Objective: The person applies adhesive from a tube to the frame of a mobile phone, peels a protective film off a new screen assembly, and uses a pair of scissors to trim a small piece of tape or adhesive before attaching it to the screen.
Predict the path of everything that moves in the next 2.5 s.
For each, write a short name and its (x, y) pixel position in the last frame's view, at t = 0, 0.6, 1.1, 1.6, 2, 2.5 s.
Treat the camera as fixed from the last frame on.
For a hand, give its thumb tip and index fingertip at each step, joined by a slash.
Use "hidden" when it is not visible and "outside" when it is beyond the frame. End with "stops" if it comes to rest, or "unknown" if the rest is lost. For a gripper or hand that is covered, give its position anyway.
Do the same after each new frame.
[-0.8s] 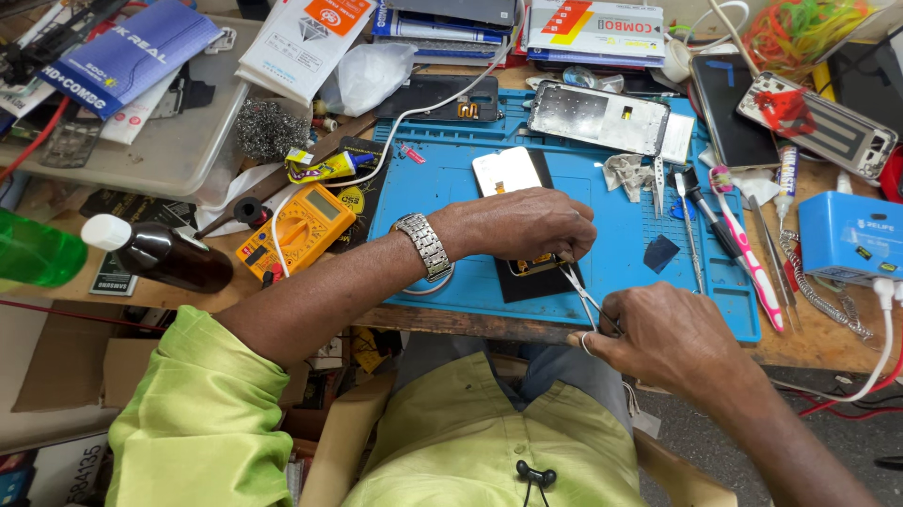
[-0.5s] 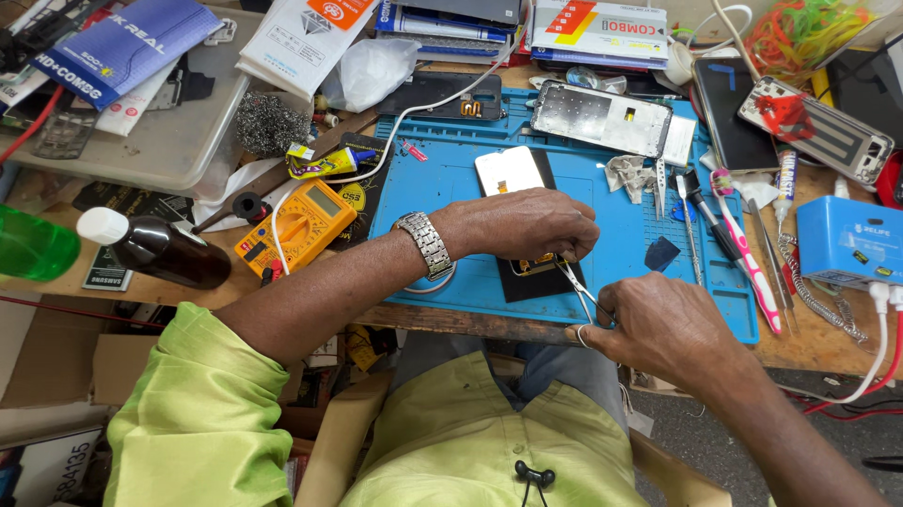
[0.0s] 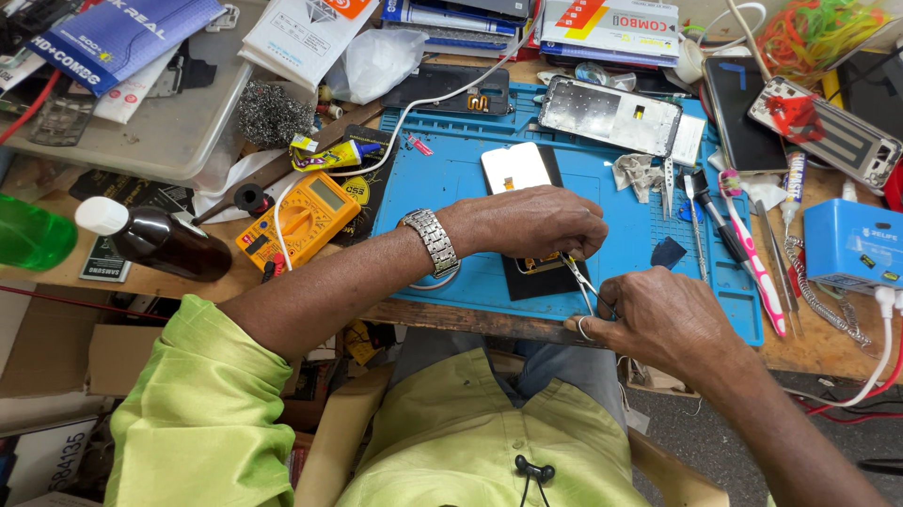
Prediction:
small metal scissors: (584, 289) (587, 288) (658, 296) (673, 299) hidden hidden
left hand: (579, 254)/(572, 254) (580, 252)/(574, 253) (585, 231)/(585, 229) (492, 230)/(530, 192) (494, 281)/(536, 223) (488, 281)/(529, 223)
right hand: (577, 333)/(607, 328) (581, 330)/(612, 329) (648, 335)/(681, 307) (675, 295)/(679, 285) (578, 269)/(564, 256) (588, 274)/(569, 259)

